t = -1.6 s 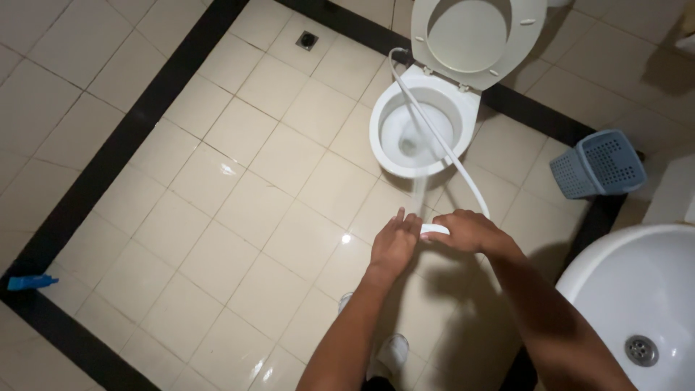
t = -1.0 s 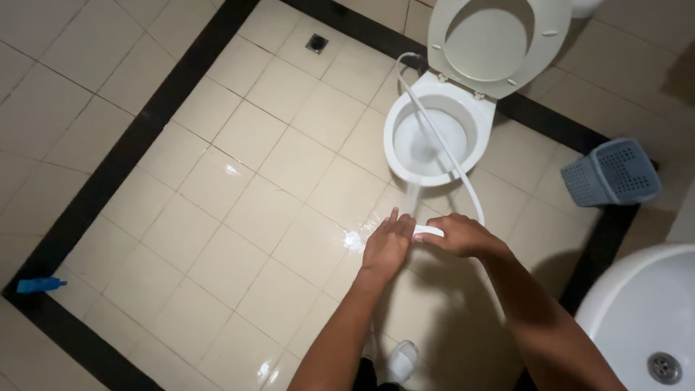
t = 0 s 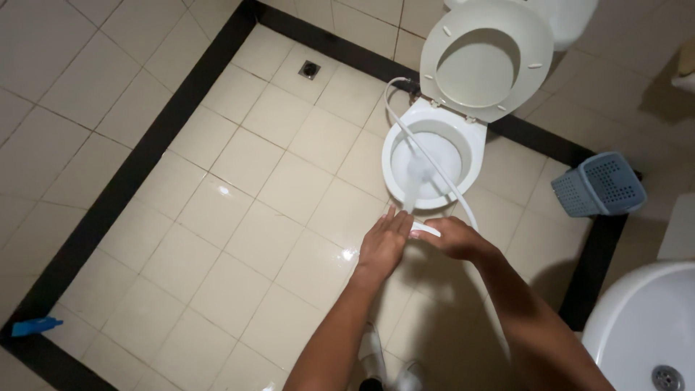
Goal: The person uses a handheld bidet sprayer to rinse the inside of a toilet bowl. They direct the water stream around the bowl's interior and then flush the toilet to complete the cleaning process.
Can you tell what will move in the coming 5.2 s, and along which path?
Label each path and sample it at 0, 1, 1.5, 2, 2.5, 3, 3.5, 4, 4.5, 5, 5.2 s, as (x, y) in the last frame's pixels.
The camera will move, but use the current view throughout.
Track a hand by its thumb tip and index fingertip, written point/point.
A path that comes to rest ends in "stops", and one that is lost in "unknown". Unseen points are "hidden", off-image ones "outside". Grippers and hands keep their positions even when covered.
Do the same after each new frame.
white handheld bidet sprayer with hose: (425, 229) (427, 230) (444, 232) (472, 232) (476, 235) (448, 240) (451, 241) (464, 241) (481, 235) (481, 233) (471, 236)
left hand: (399, 234)/(407, 216) (401, 234)/(410, 216) (422, 238)/(425, 222) (450, 241)/(451, 222) (457, 242)/(457, 231) (426, 248)/(429, 231) (428, 249)/(431, 231) (442, 249)/(446, 234) (458, 242)/(462, 226) (455, 239)/(458, 220) (445, 243)/(448, 223)
right hand: (413, 234)/(426, 241) (416, 234)/(424, 240) (435, 240)/(445, 242) (466, 242)/(470, 243) (468, 243)/(471, 245) (440, 248)/(449, 251) (442, 250)/(450, 252) (455, 249)/(464, 252) (473, 244)/(480, 245) (473, 242)/(478, 240) (463, 245)/(469, 243)

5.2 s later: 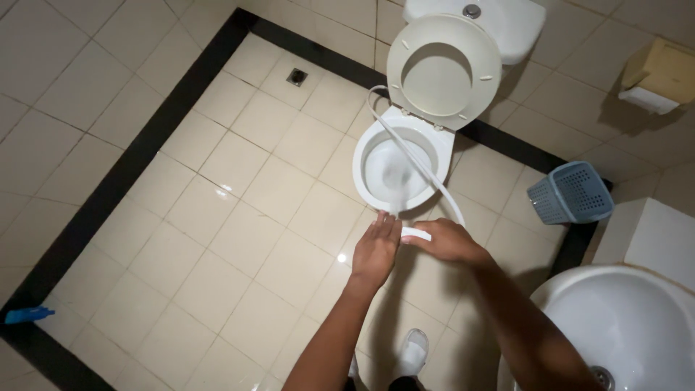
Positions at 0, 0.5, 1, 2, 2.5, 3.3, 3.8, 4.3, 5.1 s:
white handheld bidet sprayer with hose: (415, 232) (400, 242) (410, 239) (401, 241) (387, 238) (373, 242) (356, 239) (366, 231) (435, 199)
left hand: (392, 239)/(396, 221) (379, 250)/(382, 233) (388, 248)/(392, 230) (381, 246)/(384, 233) (367, 244)/(371, 228) (359, 247)/(358, 231) (339, 244)/(342, 228) (346, 237)/(349, 219) (418, 206)/(414, 187)
right hand: (405, 241)/(414, 240) (390, 251)/(398, 252) (400, 249)/(411, 249) (391, 248)/(401, 249) (374, 244)/(388, 249) (360, 246)/(370, 252) (343, 247)/(354, 247) (352, 240)/(367, 240) (427, 205)/(431, 203)

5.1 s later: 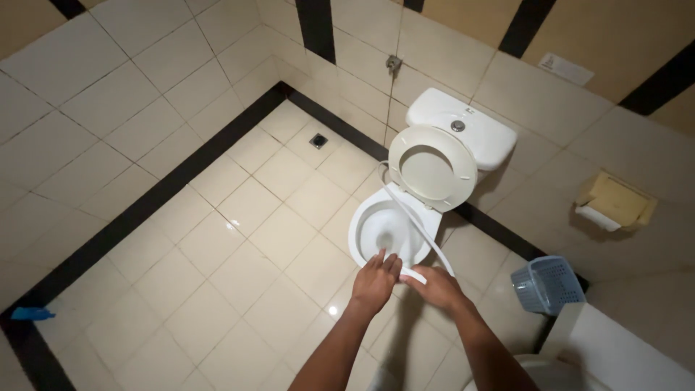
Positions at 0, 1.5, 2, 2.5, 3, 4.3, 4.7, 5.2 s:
white handheld bidet sprayer with hose: (412, 275) (416, 259) (411, 253) (409, 247) (413, 254) (359, 275) (356, 300) (378, 315)
left hand: (397, 278)/(396, 260) (395, 263)/(397, 247) (391, 260)/(394, 242) (388, 249)/(395, 236) (393, 253)/(403, 241) (343, 278)/(345, 265) (338, 304)/(342, 290) (358, 319)/(362, 308)
right hand: (403, 279)/(408, 278) (409, 265)/(413, 260) (403, 259)/(410, 256) (401, 249)/(408, 250) (403, 255)/(407, 252) (349, 279)/(357, 282) (346, 306)/(359, 306) (368, 321)/(381, 325)

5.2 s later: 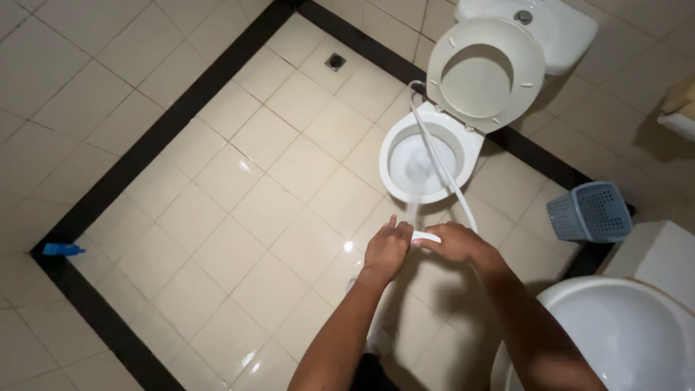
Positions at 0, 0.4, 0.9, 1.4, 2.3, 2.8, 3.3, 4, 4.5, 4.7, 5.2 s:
white handheld bidet sprayer with hose: (425, 237) (438, 234) (410, 212) (362, 179) (326, 159) (334, 133) (317, 130) (284, 168) (298, 149) (313, 135) (340, 96)
left hand: (402, 242)/(406, 230) (420, 239)/(420, 227) (391, 217)/(395, 201) (345, 185)/(350, 169) (320, 172)/(317, 156) (334, 150)/(325, 137) (317, 149)/(310, 142) (287, 188)/(279, 182) (298, 172)/(293, 167) (308, 158)/(306, 149) (328, 109)/(328, 99)
right hand: (416, 243)/(428, 247) (428, 238)/(440, 243) (400, 217)/(410, 219) (349, 187)/(362, 182) (317, 172)/(326, 155) (335, 146)/(328, 132) (322, 140)/(311, 134) (292, 175)/(279, 174) (304, 158)/(297, 157) (316, 146)/(312, 139) (345, 107)/(333, 94)

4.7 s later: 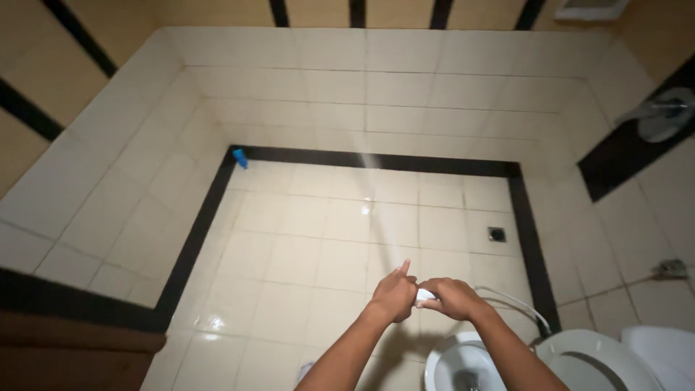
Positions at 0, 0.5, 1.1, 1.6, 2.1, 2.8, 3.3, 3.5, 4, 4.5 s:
white handheld bidet sprayer with hose: (425, 295) (468, 297) (530, 313) (536, 338) (503, 330) (454, 297) (440, 292) (443, 293) (479, 307) (510, 334)
left hand: (405, 303)/(410, 295) (451, 295)/(459, 289) (521, 310)/(533, 297) (525, 330)/(537, 320) (490, 324)/(493, 316) (440, 306)/(436, 294) (430, 306)/(424, 295) (432, 307)/(427, 299) (464, 311)/(468, 293) (496, 327)/(504, 310)
right hand: (418, 307)/(421, 298) (464, 307)/(466, 290) (521, 321)/(533, 304) (527, 341)/(539, 330) (494, 335)/(500, 324) (452, 308)/(445, 288) (440, 302)/(433, 286) (444, 301)/(437, 287) (477, 318)/(476, 302) (503, 337)/(507, 321)

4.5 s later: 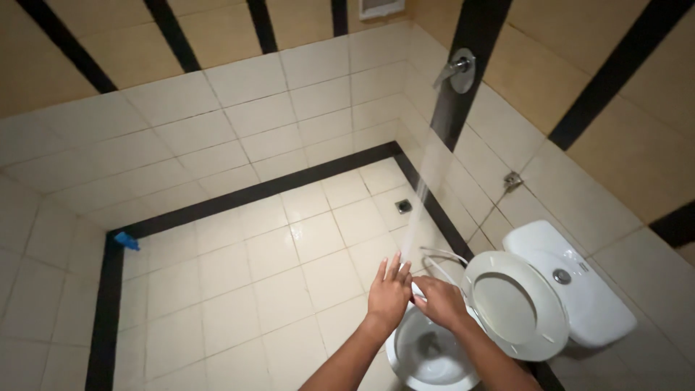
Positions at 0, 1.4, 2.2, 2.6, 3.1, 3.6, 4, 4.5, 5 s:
white handheld bidet sprayer with hose: (417, 291) (460, 207) (498, 202) (509, 185) (518, 180) (520, 184) (516, 190) (520, 184) (520, 184)
left hand: (405, 291)/(407, 273) (460, 204)/(464, 188) (496, 189)/(507, 176) (500, 182)/(510, 171) (508, 177)/(517, 165) (518, 182)/(520, 170) (513, 184)/(519, 177) (513, 194)/(522, 169) (524, 185)/(524, 163)
right hand: (411, 297)/(410, 281) (459, 208)/(464, 194) (504, 197)/(509, 180) (515, 182)/(516, 168) (526, 175)/(523, 167) (528, 178)/(525, 171) (528, 194)/(529, 170) (515, 207)/(531, 172) (520, 205)/(528, 177)

